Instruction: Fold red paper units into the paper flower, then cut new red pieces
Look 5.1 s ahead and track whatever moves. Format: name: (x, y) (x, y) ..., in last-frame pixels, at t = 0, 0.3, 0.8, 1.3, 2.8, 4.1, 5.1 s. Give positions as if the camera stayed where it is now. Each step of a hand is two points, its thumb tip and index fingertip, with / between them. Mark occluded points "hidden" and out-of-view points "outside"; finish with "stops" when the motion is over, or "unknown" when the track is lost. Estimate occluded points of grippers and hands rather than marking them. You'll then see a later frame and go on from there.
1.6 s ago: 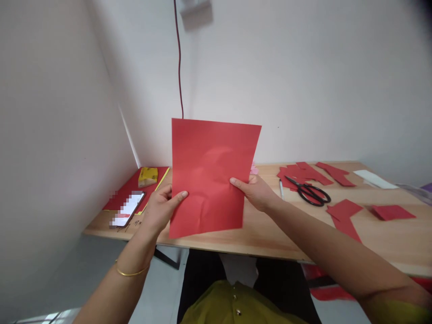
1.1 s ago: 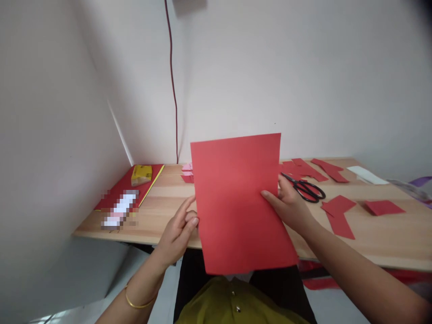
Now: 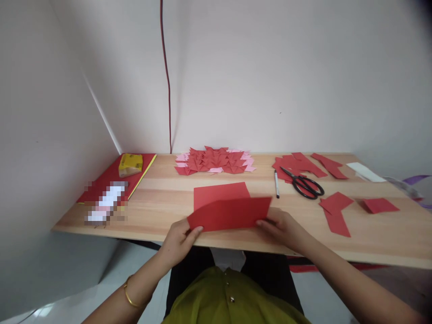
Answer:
large red paper sheet: (226, 209) (223, 205) (232, 203) (229, 210) (220, 198) stops
left hand: (200, 228)/(204, 228) (200, 212)/(199, 219) (199, 210)/(197, 203) (213, 200)/(207, 190) (196, 187)/(194, 186) stops
right hand: (257, 220)/(257, 226) (253, 210)/(254, 210) (258, 207)/(258, 206) (258, 212)/(256, 210) (244, 182)/(240, 183) (245, 181)/(245, 183) (245, 180)/(245, 183)

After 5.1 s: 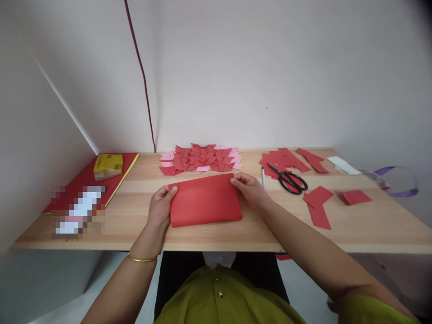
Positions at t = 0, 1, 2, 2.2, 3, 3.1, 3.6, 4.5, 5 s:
left hand: (178, 188)/(177, 189) (180, 189)/(176, 193) (179, 188)/(175, 193) (182, 188)/(175, 196) (187, 188)/(187, 177) (189, 189)/(195, 183) (205, 213)/(197, 193) (199, 225)/(206, 189) (199, 225)/(206, 189)
right hand: (232, 180)/(232, 182) (231, 180)/(231, 185) (232, 181)/(231, 186) (232, 183)/(233, 186) (231, 186)/(229, 188) (231, 186)/(228, 189) (217, 190)/(223, 190) (230, 202)/(231, 185) (200, 256)/(206, 218)

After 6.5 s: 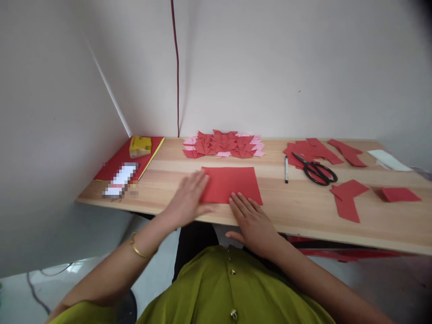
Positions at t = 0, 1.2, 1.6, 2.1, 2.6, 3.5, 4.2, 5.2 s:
left hand: (215, 211)/(211, 178) (199, 229)/(200, 206) (218, 201)/(216, 185) (239, 193)/(242, 170) (231, 191)/(223, 167) (222, 190)/(215, 166) (219, 175)/(210, 165) (218, 176)/(211, 173)
right hand: (227, 232)/(229, 201) (225, 239)/(223, 209) (243, 236)/(243, 209) (225, 178)/(231, 161) (232, 181)/(242, 163) (223, 182)/(228, 166) (260, 182)/(263, 174) (256, 179)/(257, 177)

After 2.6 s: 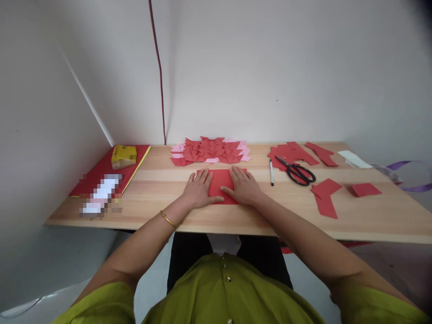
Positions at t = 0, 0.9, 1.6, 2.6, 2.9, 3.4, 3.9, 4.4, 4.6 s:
large red paper sheet: (221, 186) (217, 187) (222, 186) (225, 192) (227, 193) (233, 186) (230, 185) stops
left hand: (220, 198)/(211, 174) (211, 198)/(203, 174) (208, 183)/(198, 173) (207, 184)/(200, 182) unknown
right hand: (221, 188)/(230, 169) (212, 189)/(217, 173) (247, 187)/(250, 179) (243, 184)/(245, 182) (244, 180)/(249, 167) (257, 171)/(253, 170) (260, 169)/(256, 173) (256, 171)/(253, 174) (255, 171)/(252, 175)

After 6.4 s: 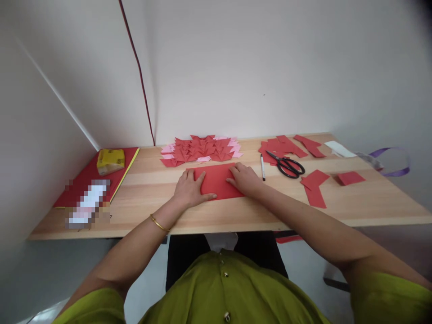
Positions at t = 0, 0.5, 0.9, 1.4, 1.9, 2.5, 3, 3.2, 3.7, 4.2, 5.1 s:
black-handled scissors: (286, 165) (286, 165) (286, 165) (286, 165) (286, 165) (286, 165) (286, 165) (286, 165) (283, 164) (283, 164) (240, 181)
left hand: (214, 196)/(204, 171) (214, 197)/(204, 172) (213, 197)/(203, 173) (214, 197)/(202, 173) (198, 196)/(195, 180) (209, 224)/(203, 200) (198, 226)/(192, 204) (196, 224)/(191, 205) (229, 187)/(225, 179) (232, 187)/(226, 174) (240, 191)/(239, 203)
right hand: (228, 179)/(230, 171) (212, 185)/(210, 170) (234, 182)/(228, 169) (225, 208)/(221, 198) (234, 210)/(228, 199) (236, 211)/(229, 200) (218, 215)/(217, 205) (238, 211)/(235, 205) (291, 163)/(291, 166) (290, 163)/(292, 166) (248, 175)/(246, 171)

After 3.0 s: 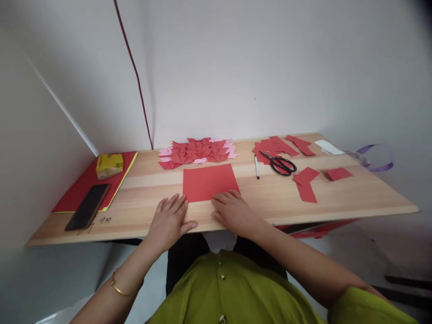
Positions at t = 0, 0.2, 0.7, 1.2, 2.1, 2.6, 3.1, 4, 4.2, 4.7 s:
black-handled scissors: (278, 164) (278, 164) (276, 163) (276, 162) (233, 179) (236, 169) (253, 178) (255, 194) (256, 193) (257, 191)
left hand: (196, 224)/(190, 204) (194, 223)/(189, 205) (225, 186)/(221, 179) (228, 186)/(223, 174) (235, 188)/(235, 200) (236, 188)/(241, 198) (213, 171)/(211, 167) (206, 173)/(204, 169) (206, 173)/(204, 169) (207, 169)/(206, 164)
right hand: (215, 213)/(213, 204) (234, 208)/(231, 203) (283, 161)/(283, 164) (283, 161)/(285, 165) (242, 173)/(240, 170) (247, 173)/(241, 175) (251, 178)/(248, 188) (252, 192)/(258, 204) (253, 193)/(260, 205) (254, 189)/(258, 200)

